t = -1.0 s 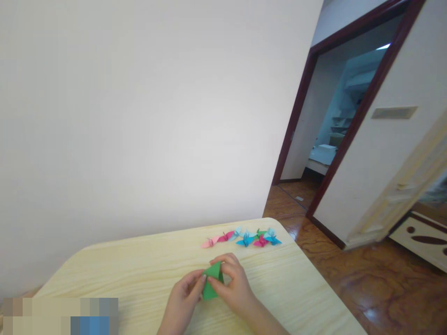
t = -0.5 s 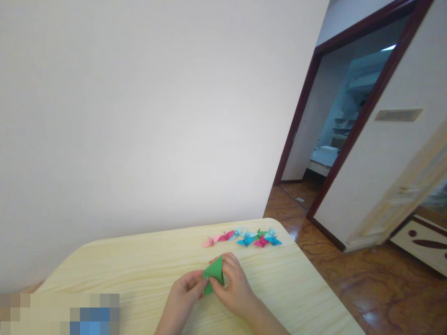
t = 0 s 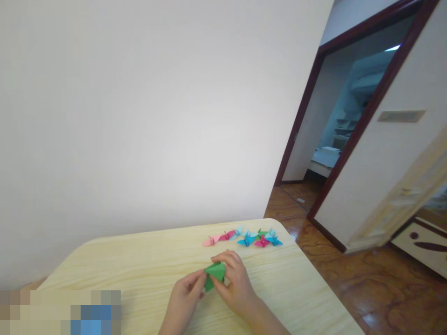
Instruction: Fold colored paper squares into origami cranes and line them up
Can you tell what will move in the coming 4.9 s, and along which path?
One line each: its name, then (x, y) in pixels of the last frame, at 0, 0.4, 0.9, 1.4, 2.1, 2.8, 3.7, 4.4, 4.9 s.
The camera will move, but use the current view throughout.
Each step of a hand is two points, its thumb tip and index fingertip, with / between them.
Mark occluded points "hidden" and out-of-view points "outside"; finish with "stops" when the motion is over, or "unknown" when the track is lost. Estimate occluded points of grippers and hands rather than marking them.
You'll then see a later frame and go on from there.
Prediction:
green origami paper: (215, 274) (213, 273) (209, 270) (206, 269) (203, 271) (206, 271) (213, 264) (210, 271) (218, 285)
left hand: (211, 274)/(213, 275) (207, 272)/(213, 271) (203, 268)/(207, 266) (200, 268)/(205, 267) (201, 268)/(200, 268) (211, 274)/(207, 268) (210, 273)/(208, 274) (207, 270)/(205, 270) (214, 278)/(213, 280)
right hand: (214, 276)/(210, 271) (216, 284)/(210, 282) (207, 288)/(205, 283) (212, 281)/(206, 281) (211, 277)/(214, 268) (215, 267)/(214, 262) (221, 257)/(220, 255) (213, 269)/(215, 259) (212, 271)/(214, 274)

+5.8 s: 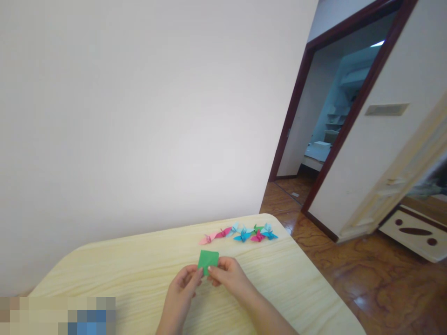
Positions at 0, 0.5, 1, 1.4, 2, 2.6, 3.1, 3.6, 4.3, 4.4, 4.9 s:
green origami paper: (208, 261) (205, 262) (207, 265) (206, 269) (206, 268) (205, 270) (208, 272) stops
left hand: (206, 271)/(203, 272) (204, 268)/(203, 269) (205, 269)/(201, 261) (203, 270)/(202, 269) (198, 272)/(197, 270) (202, 275)/(202, 275) (203, 277)/(207, 275) stops
right hand: (205, 267)/(205, 272) (204, 272)/(209, 271) (212, 270)/(205, 266) (212, 268)/(209, 268) (209, 281)/(214, 266) (209, 277)/(207, 273) (211, 277)/(209, 275) (212, 278)/(212, 276) (214, 279)/(210, 279) (214, 279)/(209, 278) (212, 278)/(206, 276)

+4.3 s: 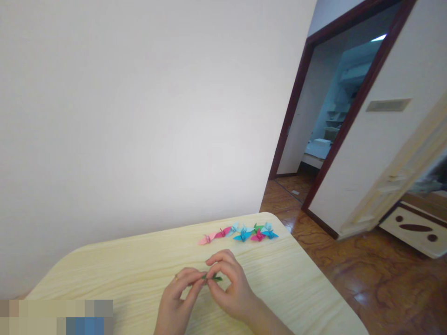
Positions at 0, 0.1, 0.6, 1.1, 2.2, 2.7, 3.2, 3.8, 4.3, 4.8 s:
green origami paper: (210, 277) (210, 277) (209, 275) (206, 274) (203, 284) (213, 276) stops
left hand: (204, 280)/(207, 279) (203, 280)/(207, 279) (202, 279)/(204, 279) (203, 279)/(205, 277) (200, 272)/(200, 273) (211, 292)/(219, 288) (209, 298)/(215, 282) (206, 300)/(213, 279) (207, 301)/(213, 281) (204, 294)/(213, 271)
right hand: (213, 281)/(209, 281) (213, 281)/(207, 281) (211, 280)/(204, 278) (207, 277)/(204, 278) (206, 275)/(204, 268) (216, 270)/(216, 268) (219, 272)/(218, 267) (217, 273)/(212, 275) (219, 273)/(213, 277) (225, 286)/(212, 277)

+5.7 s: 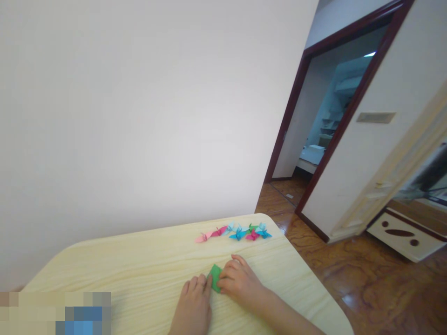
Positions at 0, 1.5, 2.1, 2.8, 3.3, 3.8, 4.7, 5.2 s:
green origami paper: (216, 277) (218, 278) (219, 277) (217, 277) (214, 290) (216, 292) (206, 296) (210, 297)
left hand: (202, 302)/(212, 278) (212, 285)/(221, 276) (215, 307)/(221, 280) (214, 317)/(221, 289) (209, 309)/(219, 295) (215, 301)/(223, 299) (201, 294)/(204, 284) (204, 323)/(211, 307)
right hand: (218, 291)/(217, 288) (224, 274)/(223, 271) (223, 269)/(223, 266) (218, 271)/(219, 263) (228, 295)/(217, 290) (225, 296)/(215, 294) (210, 291)/(209, 294) (214, 295)/(217, 291)

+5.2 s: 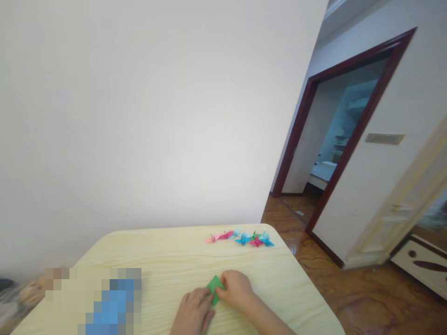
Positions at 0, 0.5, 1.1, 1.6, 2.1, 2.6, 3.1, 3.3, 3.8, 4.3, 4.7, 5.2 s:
green origami paper: (215, 288) (215, 291) (215, 295) (216, 294) (217, 294) (216, 294) (215, 299) (211, 298) (213, 293) (214, 292) stops
left hand: (210, 309)/(216, 297) (212, 323)/(215, 296) (211, 323)/(212, 297) (212, 323)/(213, 295) (212, 322)/(215, 290) (212, 322)/(214, 290) (206, 310)/(211, 301) (204, 300)/(212, 299) (206, 302)/(218, 294) (209, 303)/(217, 292) (210, 302)/(218, 293) (207, 324)/(218, 298)
right hand: (219, 288)/(222, 286) (221, 284)/(215, 279) (222, 286)/(216, 292) (219, 290)/(217, 293) (220, 296)/(218, 294) (230, 296)/(219, 289) (219, 296)/(216, 294) (219, 294)/(215, 294) (219, 294)/(218, 295) (219, 293)/(220, 293) (220, 292)/(220, 292) (219, 291)/(221, 284)

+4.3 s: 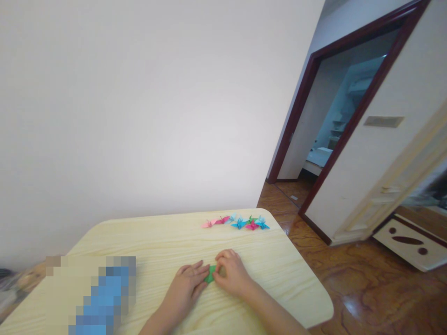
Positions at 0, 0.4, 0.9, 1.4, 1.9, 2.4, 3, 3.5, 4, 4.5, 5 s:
left hand: (206, 284)/(214, 273) (207, 283)/(215, 274) (205, 302)/(215, 279) (204, 309)/(213, 279) (202, 315)/(212, 284) (198, 306)/(205, 281) (209, 282)/(210, 277) (208, 274)/(206, 276) (206, 274)/(206, 271) (198, 270)/(195, 275) (200, 272)/(198, 273)
right hand: (216, 274)/(217, 274) (217, 273)/(217, 273) (216, 272)/(218, 266) (217, 263)/(218, 259) (211, 265)/(212, 255) (215, 278)/(214, 271) (216, 272)/(218, 274) (220, 265)/(221, 270) (211, 279)/(215, 274) (221, 264)/(225, 264) (212, 281)/(214, 274)

